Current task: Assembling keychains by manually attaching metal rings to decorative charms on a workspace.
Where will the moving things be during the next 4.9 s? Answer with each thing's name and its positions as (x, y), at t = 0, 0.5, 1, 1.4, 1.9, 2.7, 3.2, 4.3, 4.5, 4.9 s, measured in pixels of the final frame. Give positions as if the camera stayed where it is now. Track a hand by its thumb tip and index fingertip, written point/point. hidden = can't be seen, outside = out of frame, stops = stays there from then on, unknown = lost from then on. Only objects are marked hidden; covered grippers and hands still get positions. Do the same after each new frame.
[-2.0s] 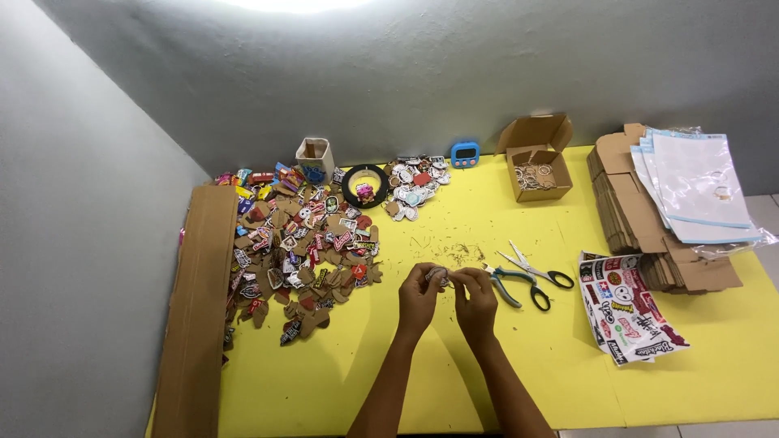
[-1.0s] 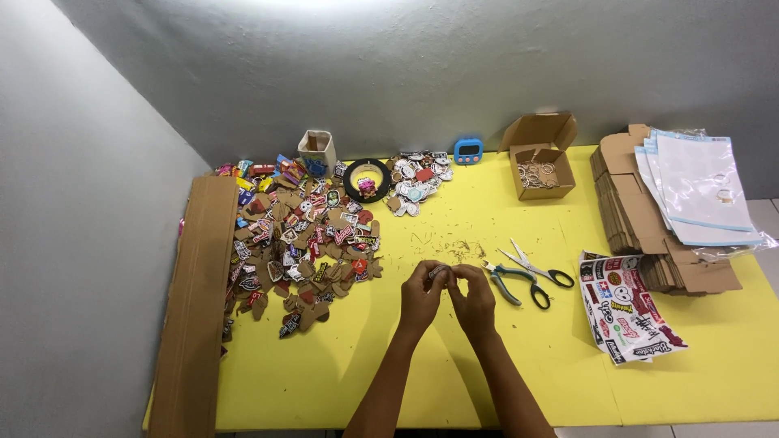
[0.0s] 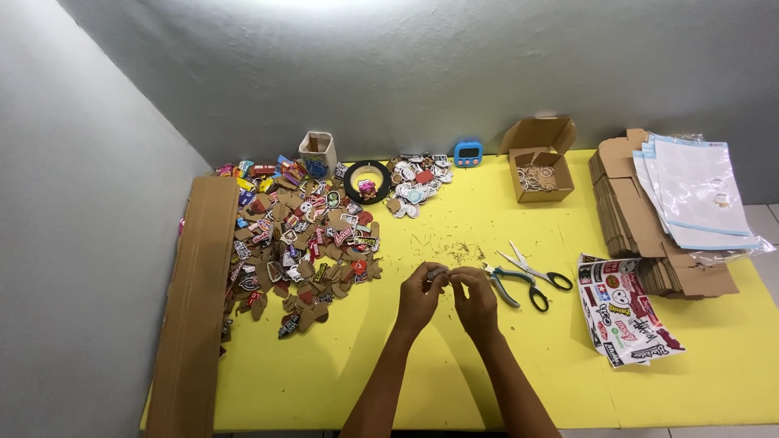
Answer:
white round charm: (436, 274) (436, 270) (437, 272) (438, 272) (438, 273) (438, 275) (432, 274) (427, 301) stops
left hand: (444, 274)/(446, 270) (440, 269)/(443, 266) (444, 273)/(448, 270) (443, 271)/(446, 268) (442, 273)/(446, 269) (444, 275)/(447, 270) (440, 272)/(441, 268) (421, 289)/(419, 286) (404, 282)/(403, 274) (412, 292)/(413, 287)
right hand: (449, 276)/(450, 278) (453, 272)/(455, 280) (454, 272)/(453, 282) (456, 272)/(457, 281) (449, 276)/(451, 284) (456, 274)/(458, 283) (455, 277)/(456, 284) (469, 289)/(466, 279) (461, 288)/(457, 280) (456, 286)/(453, 280)

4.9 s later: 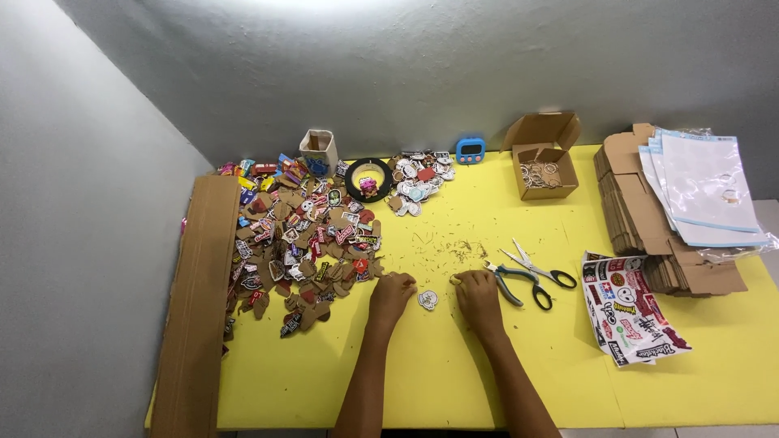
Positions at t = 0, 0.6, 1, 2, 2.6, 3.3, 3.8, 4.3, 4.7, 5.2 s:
left hand: (414, 291)/(414, 285) (414, 290)/(413, 289) (413, 292)/(411, 289) (440, 282)/(439, 283) (448, 281)/(445, 282) stops

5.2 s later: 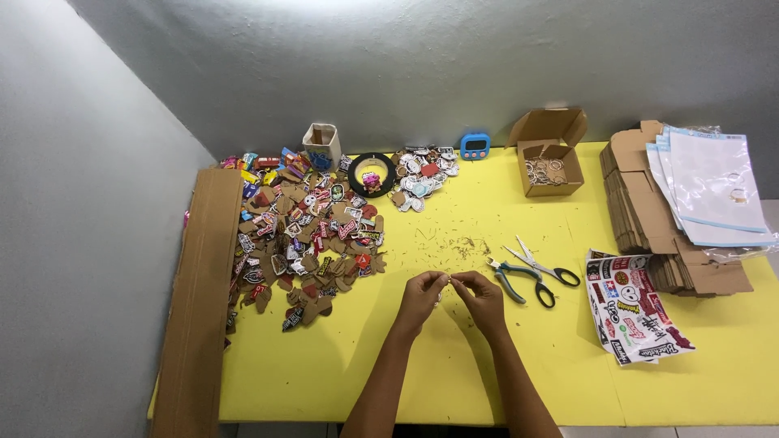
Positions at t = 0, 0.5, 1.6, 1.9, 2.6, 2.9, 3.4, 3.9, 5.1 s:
white round charm: (432, 297) (432, 297) (432, 297) (432, 297) (427, 288) (428, 268) stops
metal key ring with chain: (449, 279) (420, 268) (437, 272) (437, 273) (448, 268) (445, 271) stops
teal-handled pliers: (509, 275) (506, 275) (460, 283) (459, 284) (468, 277) (465, 278) stops
left hand: (447, 278)/(449, 279) (420, 270)/(420, 269) (432, 272)/(433, 272) (433, 272)/(433, 273) (435, 285)/(429, 282) (431, 264)/(434, 258) (436, 268)/(438, 262) stops
right hand: (452, 283)/(450, 279) (501, 291)/(518, 265) (447, 289)/(462, 271) (448, 287)/(461, 269) (457, 283)/(474, 270) (451, 286)/(465, 273) (453, 286)/(461, 274) (464, 287)/(459, 284) (455, 284)/(454, 283)

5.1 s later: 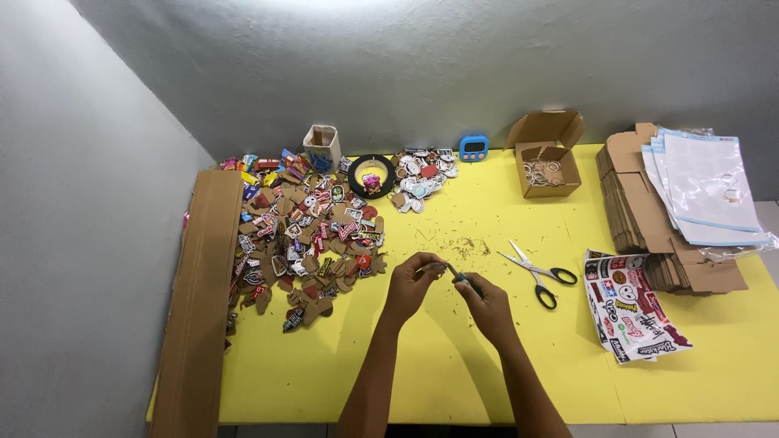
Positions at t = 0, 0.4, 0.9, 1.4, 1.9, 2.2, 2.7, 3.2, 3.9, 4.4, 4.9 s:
metal key ring with chain: (441, 273) (439, 275) (444, 276) (442, 284) (441, 268) (448, 264) (445, 271) (442, 275) (451, 260) (442, 259) (447, 269)
right hand: (456, 284)/(455, 283) (461, 287)/(456, 285) (465, 288)/(460, 290) (461, 286)/(463, 310) (453, 285)/(459, 286) (455, 279)/(464, 281) (455, 285)/(460, 285) (458, 288)/(457, 289) (452, 274)/(464, 281) (449, 277)/(462, 277) (454, 270)/(459, 267)

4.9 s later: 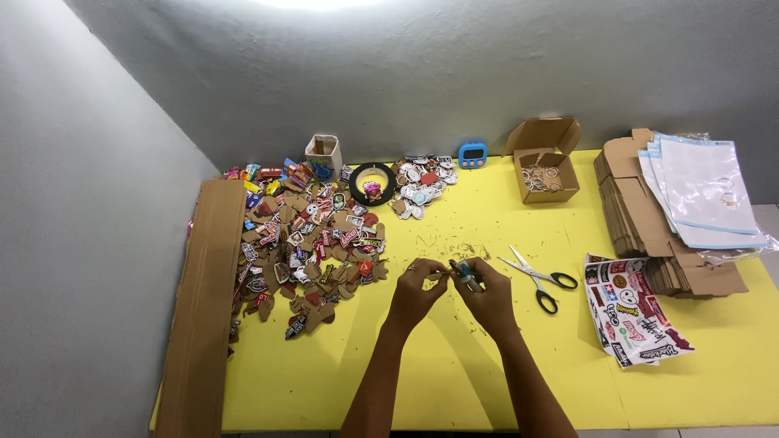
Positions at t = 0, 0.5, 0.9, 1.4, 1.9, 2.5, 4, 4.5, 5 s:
metal key ring with chain: (447, 274) (457, 271) (460, 268) (458, 267) (446, 267) (445, 268) (431, 266) stops
teal-handled pliers: (465, 275) (473, 276) (473, 276) (474, 276) (468, 273) (470, 271) (448, 278) stops
left hand: (445, 275)/(446, 273) (451, 274)/(450, 272) (450, 272)/(450, 270) (448, 270)/(446, 268) (445, 271)/(443, 268) (442, 268)/(442, 269) (434, 266)/(428, 267) (430, 266)/(426, 268) (433, 265)/(433, 264)
right hand: (454, 275)/(459, 271) (459, 274)/(462, 272) (456, 270)/(462, 272) (459, 270)/(461, 272) (445, 269)/(456, 270) (453, 274)/(458, 274) (436, 281)/(451, 285) (434, 282)/(449, 289) (436, 279)/(452, 292)

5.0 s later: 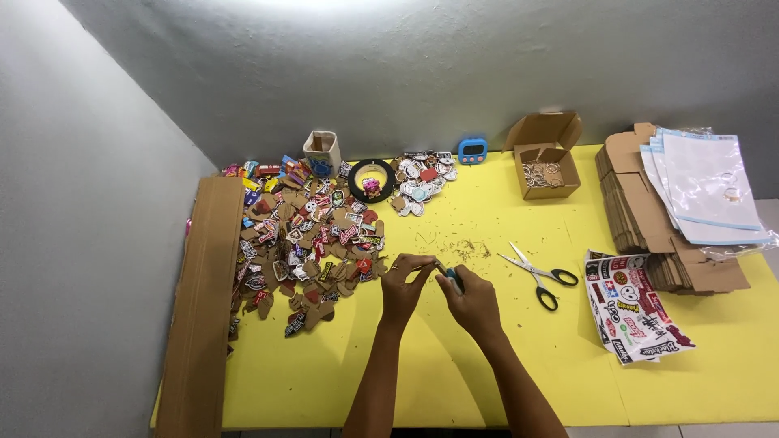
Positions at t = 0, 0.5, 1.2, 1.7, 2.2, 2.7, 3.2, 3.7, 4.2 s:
right hand: (436, 277)/(452, 290) (439, 282)/(457, 283) (438, 281)/(457, 279) (436, 278)/(455, 284) (436, 274)/(451, 282) (436, 273)/(453, 285) (447, 272)/(455, 273) (448, 282)/(461, 270) (449, 284)/(464, 266)

